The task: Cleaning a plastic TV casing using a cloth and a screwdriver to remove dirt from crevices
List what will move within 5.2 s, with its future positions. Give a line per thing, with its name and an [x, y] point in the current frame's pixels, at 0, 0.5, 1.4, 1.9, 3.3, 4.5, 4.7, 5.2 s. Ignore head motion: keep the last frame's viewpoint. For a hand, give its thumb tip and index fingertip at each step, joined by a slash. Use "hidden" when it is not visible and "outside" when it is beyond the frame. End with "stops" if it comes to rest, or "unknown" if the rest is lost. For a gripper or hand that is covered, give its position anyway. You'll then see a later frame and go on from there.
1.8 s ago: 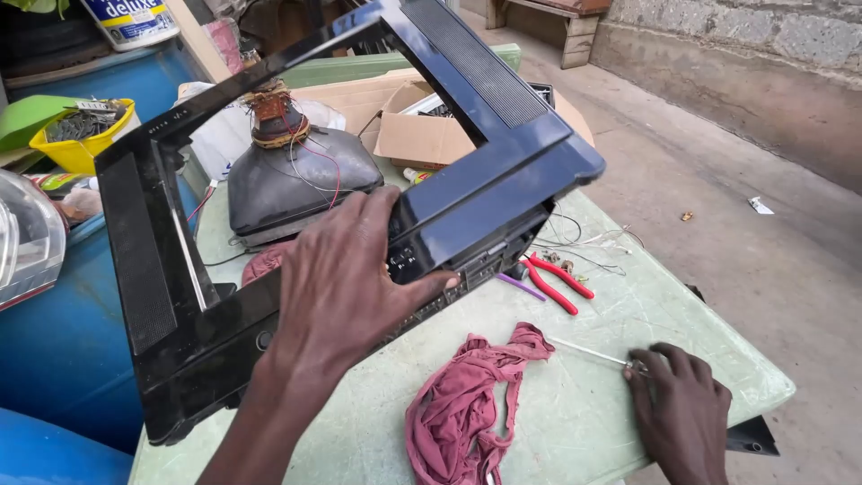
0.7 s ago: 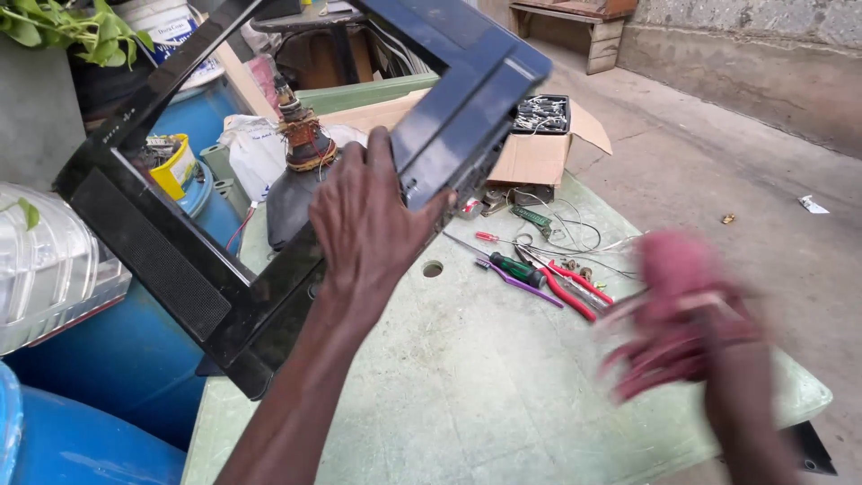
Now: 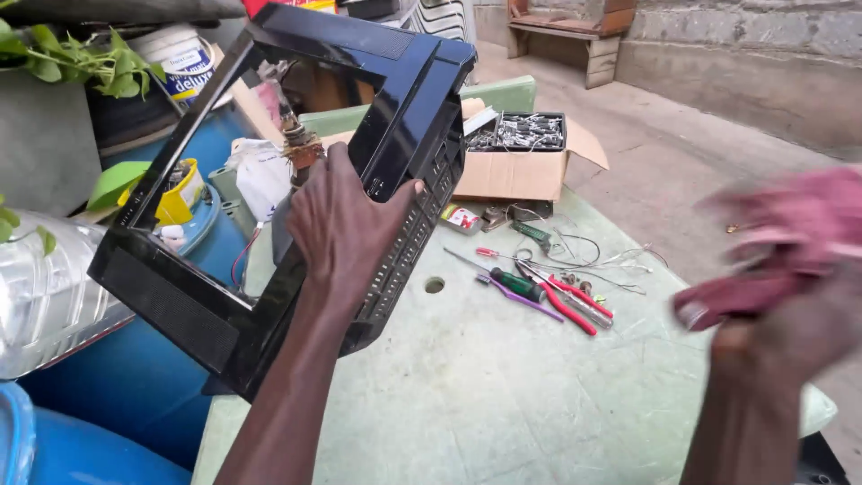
black plastic TV casing: [330, 209] [330, 227] [336, 226] [361, 200] [351, 350] [352, 359] [335, 353] [329, 362]
large maroon cloth: [788, 242] [602, 251] [420, 394] [395, 392] [485, 365] [524, 403] [509, 395] [449, 390]
left hand: [413, 185]/[344, 156] [418, 201]/[345, 170] [407, 184]/[339, 169] [417, 168]/[353, 132] [242, 411]/[211, 406] [173, 381]/[217, 376] [168, 390]/[208, 395] [175, 380]/[158, 368]
right hand: [781, 249]/[778, 252] [609, 235]/[625, 227] [456, 373]/[426, 367] [422, 413]/[428, 422] [474, 354]/[493, 339] [499, 378]/[529, 384] [499, 365]/[529, 379] [468, 335]/[458, 346]

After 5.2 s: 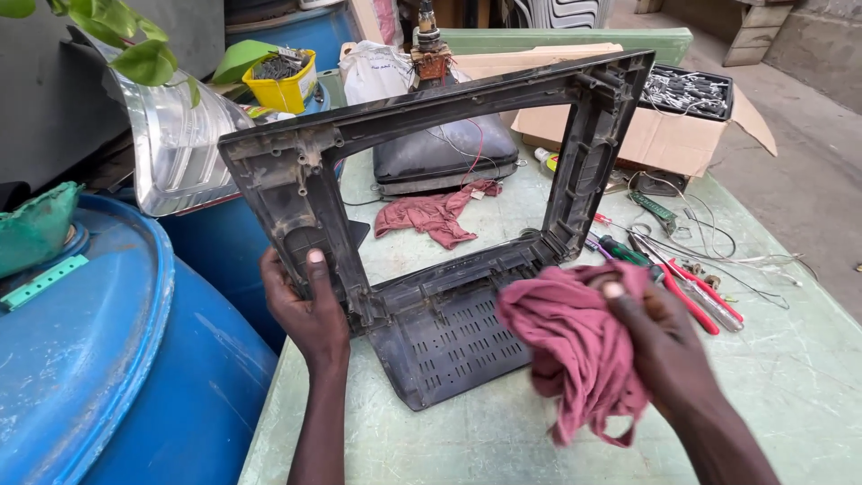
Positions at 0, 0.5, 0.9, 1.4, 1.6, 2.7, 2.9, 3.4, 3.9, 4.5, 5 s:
black plastic TV casing: [451, 280] [445, 270] [475, 270] [484, 260] [478, 260] [460, 265] [460, 265] [462, 266] [462, 265] [459, 266] [457, 269]
large maroon cloth: [576, 344] [520, 363] [515, 363] [535, 361] [534, 360] [502, 322] [499, 325] [521, 332] stops
clear-handled screwdriver: [692, 290] [692, 290] [692, 290] [690, 289] [715, 291] [469, 340] [524, 329] [483, 330] [472, 335] [468, 333] [466, 341]
left hand: [311, 254]/[293, 240] [424, 283]/[408, 247] [486, 300]/[460, 260] [493, 300]/[481, 280] [485, 308]/[478, 303] [434, 282]/[450, 265] [435, 280]/[450, 258] [425, 279]/[449, 253] [420, 281]/[450, 251] [423, 276]/[450, 249] [439, 271]/[432, 274]
right hand: [603, 294]/[582, 303] [546, 331]/[540, 291] [528, 313]/[518, 296] [687, 287]/[697, 287] [710, 284]/[723, 287] [480, 357]/[476, 352] [516, 340]/[512, 331] [485, 351]/[480, 344] [488, 360]/[475, 342] [479, 357]/[474, 344] [479, 364]/[473, 351]

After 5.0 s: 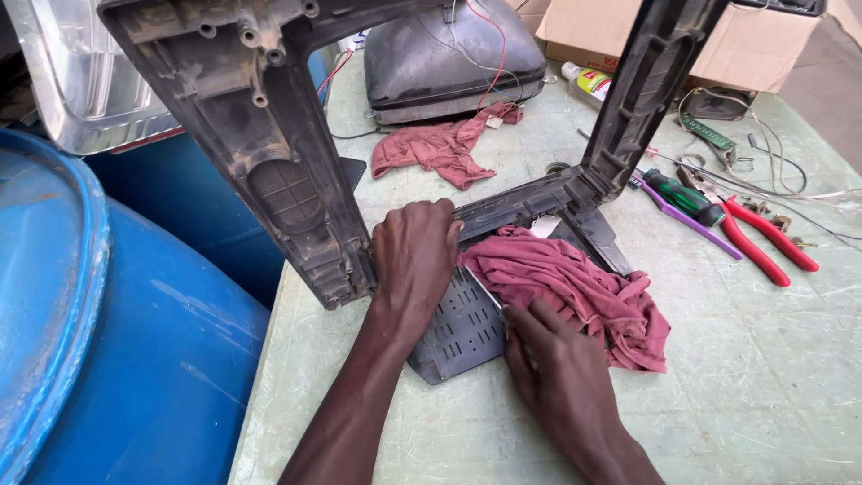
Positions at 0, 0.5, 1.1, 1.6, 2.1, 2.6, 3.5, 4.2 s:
large maroon cloth: [566, 290] [569, 287] [565, 286] [587, 272] [574, 281] [578, 280] [573, 274] [568, 286]
clear-handled screwdriver: [498, 306] [495, 298] [493, 299] [556, 294] [522, 312] [532, 296] [527, 295] [494, 295]
right hand: [513, 331]/[504, 315] [506, 330]/[500, 323] [512, 335]/[497, 303] [552, 311]/[531, 281] [535, 322]/[525, 300] [536, 305]/[523, 278] [529, 309]/[516, 285] [521, 325]/[501, 292]

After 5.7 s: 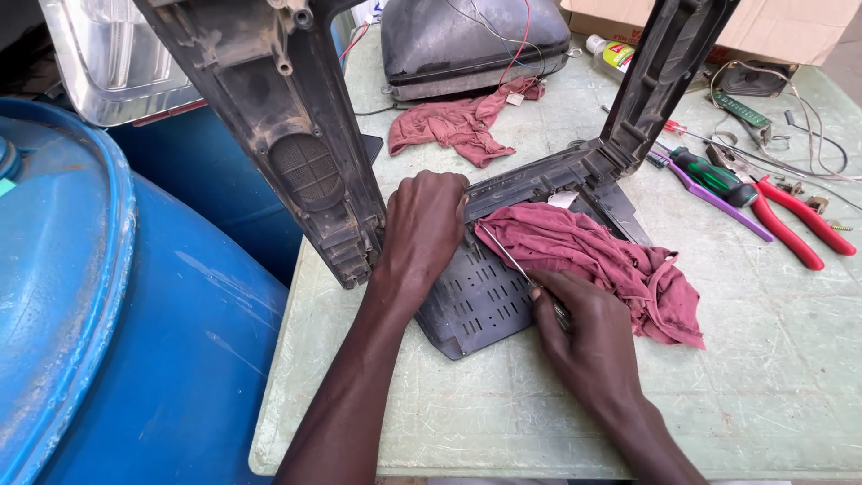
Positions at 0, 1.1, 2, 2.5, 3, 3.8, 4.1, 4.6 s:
black plastic TV casing: [492, 191] [510, 186] [519, 181] [503, 187] [501, 188] [513, 182] [513, 183] [521, 181]
clear-handled screwdriver: [528, 279] [608, 311] [556, 281] [545, 276] [541, 273] [589, 269] [580, 292] [585, 273]
left hand: [455, 197]/[447, 218] [503, 233]/[499, 244] [513, 245]/[513, 251] [490, 231]/[483, 170] [492, 236]/[484, 179] [510, 221]/[517, 215] [511, 212]/[515, 202] [530, 235]/[537, 232]
right hand: [538, 295]/[526, 267] [627, 337]/[611, 312] [567, 302]/[554, 275] [550, 290]/[538, 265] [550, 289]/[538, 261] [593, 284]/[586, 255] [593, 307]/[579, 281] [590, 283]/[580, 259]

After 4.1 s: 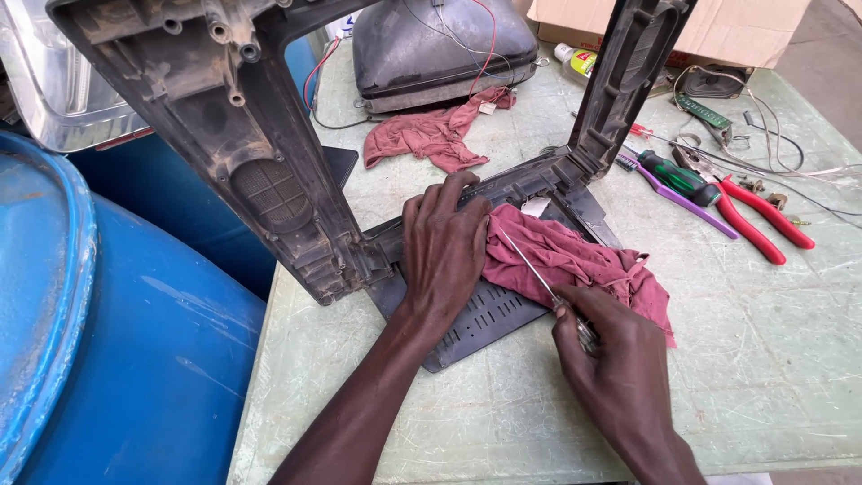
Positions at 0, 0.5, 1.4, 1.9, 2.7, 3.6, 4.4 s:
large maroon cloth: [568, 265] [569, 264] [547, 256] [550, 263] [557, 255] stops
clear-handled screwdriver: [554, 298] [558, 278] [562, 255] [562, 263] [596, 234] [598, 214] [592, 221]
left hand: [484, 221]/[487, 211] [503, 244]/[511, 240] [496, 242]/[492, 206] [500, 249]/[493, 193] [516, 249]/[493, 197] [523, 245]/[494, 195] [520, 237]/[496, 201]
right hand: [566, 313]/[552, 287] [563, 289]/[553, 265] [573, 261]/[553, 246] [572, 272]/[552, 249] [593, 262]/[578, 243] [612, 255]/[600, 222] [608, 257]/[592, 229]

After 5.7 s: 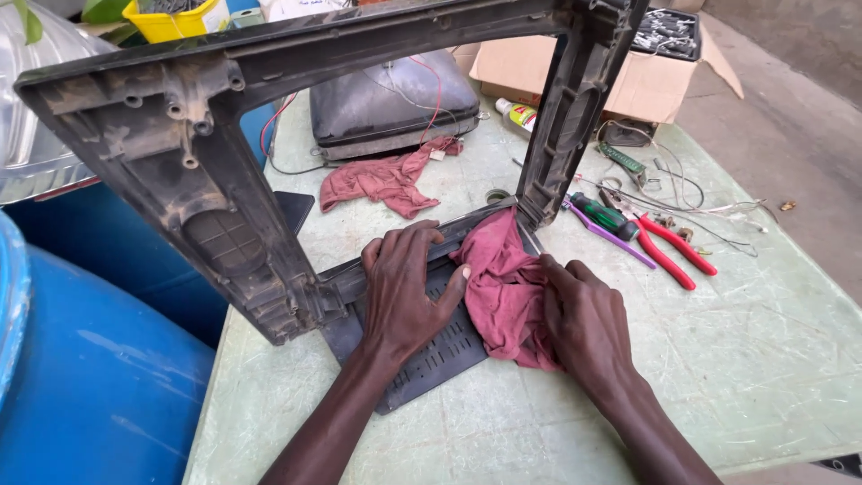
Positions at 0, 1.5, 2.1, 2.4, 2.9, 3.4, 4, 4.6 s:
large maroon cloth: [509, 288] [512, 295] [492, 293] [492, 297] [503, 292] [497, 292] [507, 293] [505, 293]
clear-handled screwdriver: [540, 255] [510, 290] [505, 279] [506, 276] [540, 263] [534, 265] [547, 255] [549, 255]
left hand: [466, 266]/[445, 243] [457, 284]/[458, 276] [454, 278]/[446, 234] [448, 280]/[444, 230] [450, 281]/[445, 228] [447, 283]/[448, 232] stops
right hand: [554, 291]/[541, 259] [521, 325]/[510, 290] [516, 322]/[498, 281] [526, 321]/[508, 276] [551, 305]/[532, 260] [544, 304]/[538, 266] [563, 288]/[548, 261] [570, 293]/[565, 299]

